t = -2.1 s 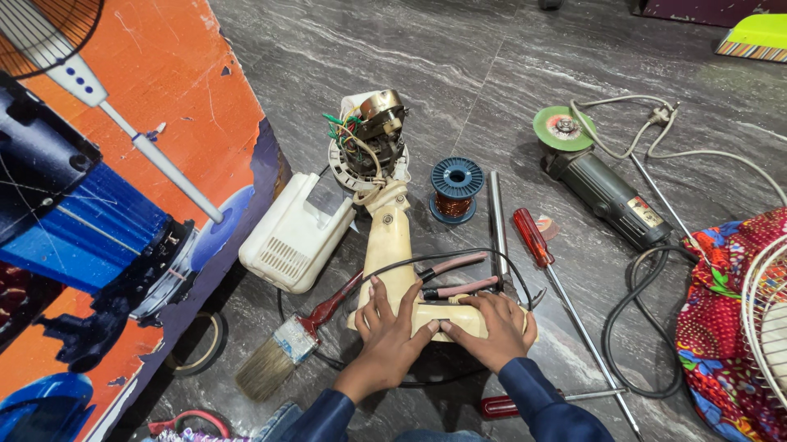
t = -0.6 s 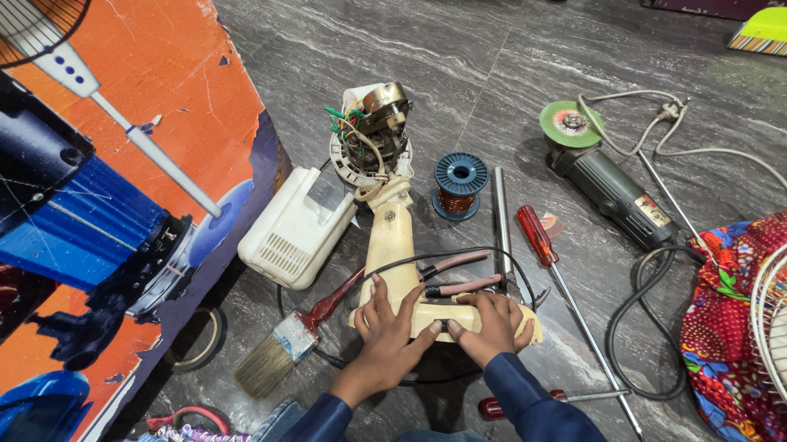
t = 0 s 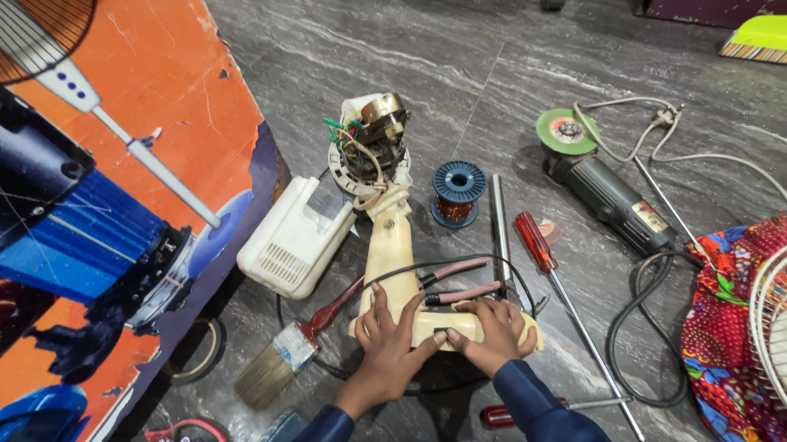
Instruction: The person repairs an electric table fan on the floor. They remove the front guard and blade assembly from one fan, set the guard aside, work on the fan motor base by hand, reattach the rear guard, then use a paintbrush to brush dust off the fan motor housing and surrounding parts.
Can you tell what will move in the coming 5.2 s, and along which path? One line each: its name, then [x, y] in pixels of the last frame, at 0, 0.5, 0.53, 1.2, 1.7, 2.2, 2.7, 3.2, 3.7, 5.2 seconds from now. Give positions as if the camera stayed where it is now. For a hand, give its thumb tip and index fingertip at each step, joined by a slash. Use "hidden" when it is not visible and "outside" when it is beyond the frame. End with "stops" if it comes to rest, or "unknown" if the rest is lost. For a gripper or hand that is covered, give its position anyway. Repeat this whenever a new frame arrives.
right hand: [447, 337]/[460, 309] [448, 336]/[463, 310] [448, 336]/[463, 310] [449, 336]/[463, 310] [447, 336]/[465, 311] [447, 338]/[463, 311] [447, 337]/[485, 291] [443, 334]/[453, 308] stops

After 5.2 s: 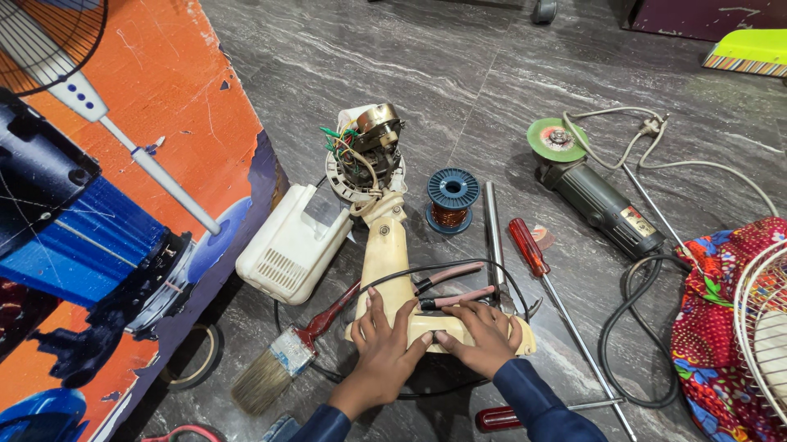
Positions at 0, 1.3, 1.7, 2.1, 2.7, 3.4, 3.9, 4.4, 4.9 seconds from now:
cream table fan body with motor: [386, 257] [385, 258] [385, 257] [386, 257] [389, 258] [390, 259] [401, 269] [416, 281] [428, 296]
left hand: [426, 337]/[410, 298] [421, 324]/[410, 292] [421, 327]/[411, 293] [425, 330]/[412, 295] [432, 337]/[412, 298] [437, 350]/[411, 302] [453, 385]/[429, 321] [471, 406]/[454, 339] [440, 379]/[421, 336]
right hand: [438, 341]/[449, 314] [441, 341]/[447, 314] [443, 339]/[444, 313] [445, 338]/[447, 314] [435, 349]/[451, 313] [439, 364]/[453, 312] [469, 370]/[468, 320] [513, 374]/[489, 332] [534, 378]/[508, 341]

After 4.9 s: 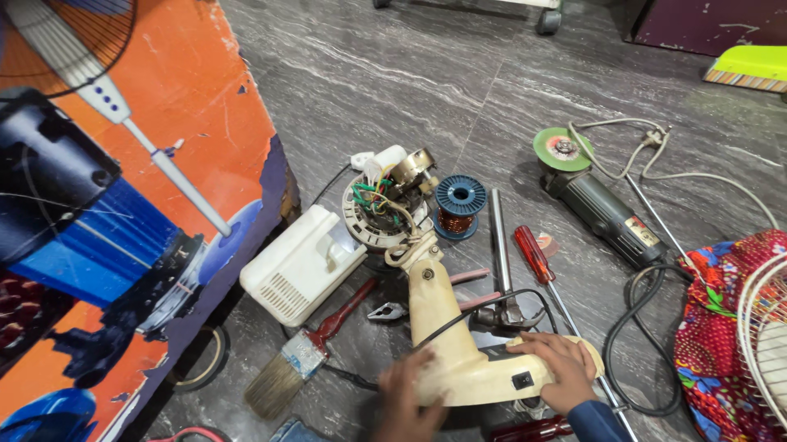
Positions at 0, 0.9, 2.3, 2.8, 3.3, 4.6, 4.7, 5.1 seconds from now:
cream table fan body with motor: [433, 301] [434, 305] [424, 317] [426, 315] stops
white vented motor cover: [303, 265] [303, 262] [387, 145] [395, 163] [403, 161] [414, 158] [417, 159] [421, 161]
left hand: [446, 384]/[427, 340] [320, 277]/[227, 263] [442, 202]/[500, 139] [431, 210]/[396, 93] [435, 220]/[398, 100] [443, 234]/[426, 109] [445, 236]/[428, 111] [445, 246]/[433, 125]
right hand: [538, 385]/[512, 347] [548, 401]/[516, 351] [418, 248]/[420, 240] [418, 242]/[416, 235] [413, 231]/[405, 244] [412, 234]/[415, 233] stops

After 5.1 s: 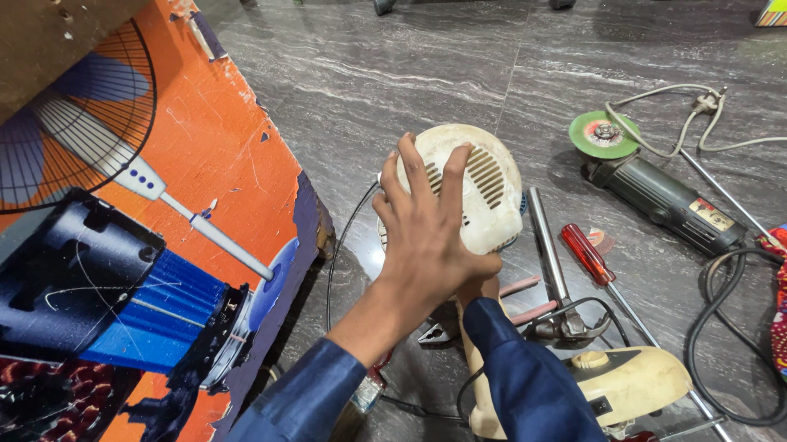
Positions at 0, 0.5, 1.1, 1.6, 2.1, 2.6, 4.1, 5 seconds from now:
white vented motor cover: [460, 196] [459, 195] [460, 196] [458, 206] [456, 214] [455, 209] [445, 213] [440, 203]
left hand: [492, 268]/[463, 147] [487, 266]/[458, 148] [490, 263]/[454, 157] [492, 271]/[454, 177] [491, 277]/[459, 191] [493, 266]/[453, 169] [500, 253]/[470, 172] [485, 254]/[455, 150]
right hand: [446, 252]/[448, 248] [447, 249]/[447, 245] [447, 246]/[446, 242] [447, 251]/[444, 245] [448, 265]/[445, 258] [453, 273]/[451, 263] [497, 234]/[453, 247] [493, 252]/[454, 260]

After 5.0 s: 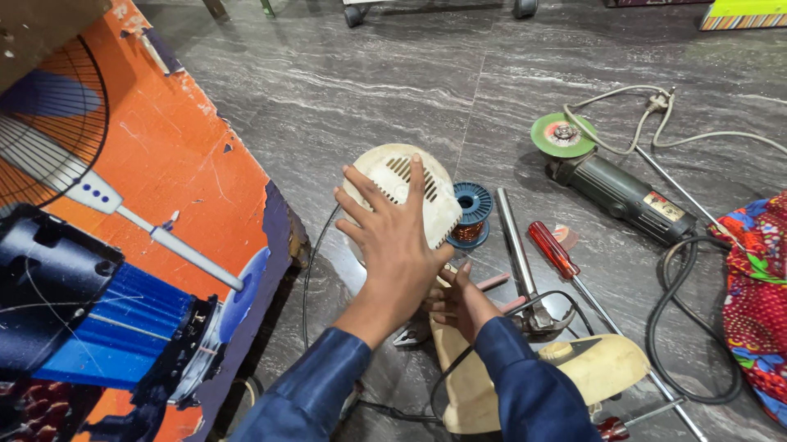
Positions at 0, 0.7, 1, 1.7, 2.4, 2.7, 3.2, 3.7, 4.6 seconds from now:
left hand: [450, 253]/[414, 154] [452, 235]/[419, 147] [452, 235]/[417, 146] [409, 184]/[401, 140] [406, 176]/[374, 137] [385, 158]/[375, 135] [390, 165]/[378, 134] [473, 4]/[441, 1] [446, 68]/outside
right hand: [464, 253]/[428, 262] [466, 277]/[433, 289] [469, 277]/[437, 283] [456, 245]/[496, 201] [422, 258]/[446, 168] [422, 258]/[440, 164] stops

